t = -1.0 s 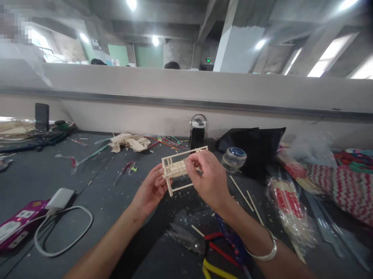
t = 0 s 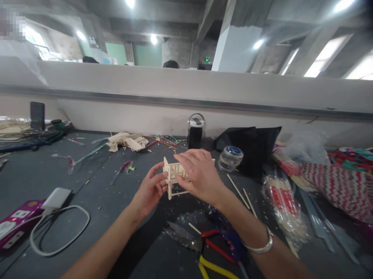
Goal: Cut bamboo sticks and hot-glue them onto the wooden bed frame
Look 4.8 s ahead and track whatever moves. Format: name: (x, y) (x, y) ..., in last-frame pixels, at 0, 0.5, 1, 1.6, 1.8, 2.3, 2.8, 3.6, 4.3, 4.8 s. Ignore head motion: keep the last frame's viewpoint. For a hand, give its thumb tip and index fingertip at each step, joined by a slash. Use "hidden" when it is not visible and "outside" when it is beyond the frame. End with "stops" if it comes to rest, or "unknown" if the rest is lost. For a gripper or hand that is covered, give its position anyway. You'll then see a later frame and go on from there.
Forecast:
left hand: (168, 174)/(166, 164) (168, 174)/(165, 164) (166, 173)/(163, 163) (160, 184)/(157, 161) (168, 189)/(176, 168) (174, 181)/(173, 181) (176, 177)/(173, 182) stops
right hand: (178, 174)/(173, 157) (178, 174)/(172, 161) (178, 174)/(173, 157) (181, 181)/(173, 165) (184, 179)/(173, 164) (184, 178)/(173, 161) (182, 177)/(171, 165) (182, 176)/(171, 158) stops

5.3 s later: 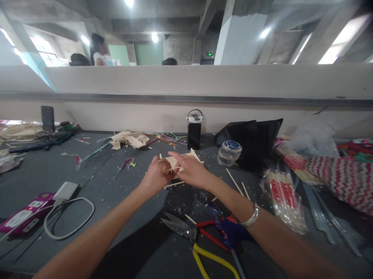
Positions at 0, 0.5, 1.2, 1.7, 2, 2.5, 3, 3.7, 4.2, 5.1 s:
left hand: (175, 170)/(170, 177) (176, 170)/(170, 177) (176, 170)/(170, 177) (175, 170)/(170, 177) (176, 170)/(170, 177) (174, 173)/(170, 176) (165, 177)/(167, 164) (146, 182)/(142, 195) (162, 185)/(160, 189) (162, 179)/(159, 185)
right hand: (179, 170)/(168, 154) (179, 170)/(167, 154) (179, 169)/(167, 154) (179, 169)/(167, 154) (179, 169)/(167, 154) (179, 170)/(167, 154) (180, 173)/(170, 151) (193, 187)/(196, 192) (205, 188)/(201, 187) (205, 192)/(195, 194)

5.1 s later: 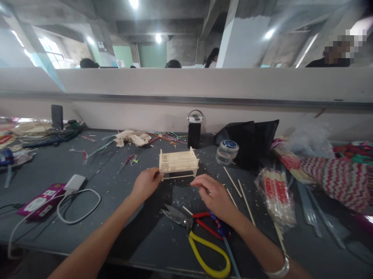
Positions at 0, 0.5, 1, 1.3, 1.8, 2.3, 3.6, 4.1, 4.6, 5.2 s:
blue hot glue gun: (221, 225) (221, 225) (221, 225) (221, 225) (221, 225) (223, 221) (213, 198) stops
bamboo stick: (210, 186) (210, 186) (210, 186) (210, 186) (210, 186) (210, 186) (207, 172) (194, 152) (190, 152) (187, 152)
left hand: (162, 174)/(160, 180) (166, 178)/(161, 188) (192, 187)/(199, 185) (167, 169)/(162, 182) (185, 192)/(187, 194) (201, 196)/(202, 196) (193, 187)/(192, 191) (180, 168)/(183, 163) (182, 167)/(183, 164) (183, 166)/(182, 167)
right hand: (201, 186)/(192, 187) (197, 184)/(198, 189) (203, 180)/(198, 181) (213, 175)/(212, 187) (229, 193)/(223, 187) (235, 233)/(224, 212) (206, 174)/(204, 175) (193, 156)/(192, 157) (189, 156)/(189, 159) (186, 157)/(187, 160)

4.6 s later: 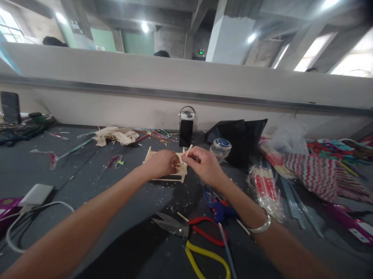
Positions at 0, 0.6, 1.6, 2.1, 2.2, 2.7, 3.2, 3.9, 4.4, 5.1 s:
scissors with red and yellow handles: (188, 232) (188, 232) (188, 234) (215, 213) (219, 194) (210, 187) (209, 187) (208, 186) (207, 188) (206, 190)
right hand: (183, 158)/(184, 161) (181, 158)/(182, 162) (216, 259)/(190, 227) (223, 231)/(208, 203) (228, 210)/(216, 189) (221, 196)/(209, 186) (216, 196)/(208, 187) (214, 195)/(206, 186) (209, 197)/(205, 186) (210, 198)/(203, 188)

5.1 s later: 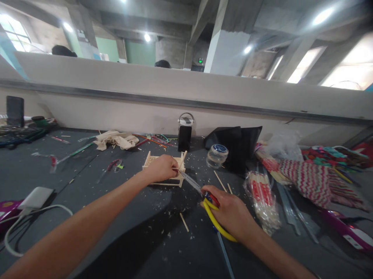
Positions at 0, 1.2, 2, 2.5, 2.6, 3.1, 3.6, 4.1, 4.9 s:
scissors with red and yellow handles: (203, 195) (216, 232) (210, 228) (201, 235) (200, 236) (192, 228) (189, 222) (187, 223) (199, 215)
bamboo stick: (182, 160) (191, 176) (194, 182) (195, 198) (194, 199) (189, 200) (185, 201) (185, 204) (164, 192)
left hand: (175, 172)/(175, 176) (180, 196)/(180, 206) (183, 197)/(182, 215) (189, 216)/(195, 230) (189, 218)/(194, 232) (183, 216)/(182, 228) (179, 215)/(175, 226) (177, 216)/(175, 228) (169, 195)/(171, 195)
right hand: (207, 203)/(201, 193) (214, 249)/(207, 230) (207, 243)/(199, 226) (194, 248)/(184, 235) (195, 249)/(185, 240) (193, 244)/(187, 242) (193, 244)/(187, 242) (189, 240)/(187, 239) (198, 230)/(193, 225)

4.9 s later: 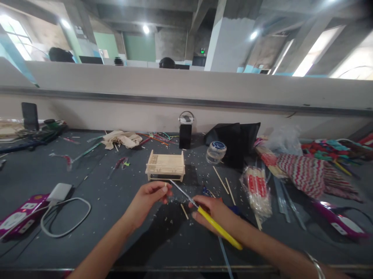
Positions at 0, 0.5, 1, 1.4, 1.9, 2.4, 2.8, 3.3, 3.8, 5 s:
scissors with red and yellow handles: (196, 205) (197, 207) (200, 209) (201, 210) (190, 212) (187, 214) stops
bamboo stick: (166, 186) (172, 195) (178, 198) (176, 199) (162, 185) (180, 184) (181, 181) (179, 170) (179, 168) (180, 167)
left hand: (170, 188)/(172, 189) (177, 201)/(177, 205) (180, 204)/(182, 209) (180, 203)/(183, 210) (166, 188)/(166, 187) (181, 188)/(181, 189) (177, 187)/(177, 175) (176, 171)/(184, 152) stops
right hand: (195, 217)/(192, 214) (203, 217)/(191, 205) (209, 219)/(195, 206) (207, 221)/(195, 206) (199, 227)/(185, 209) (183, 187)/(182, 188) (184, 180)/(181, 182) (183, 170)/(180, 171) stops

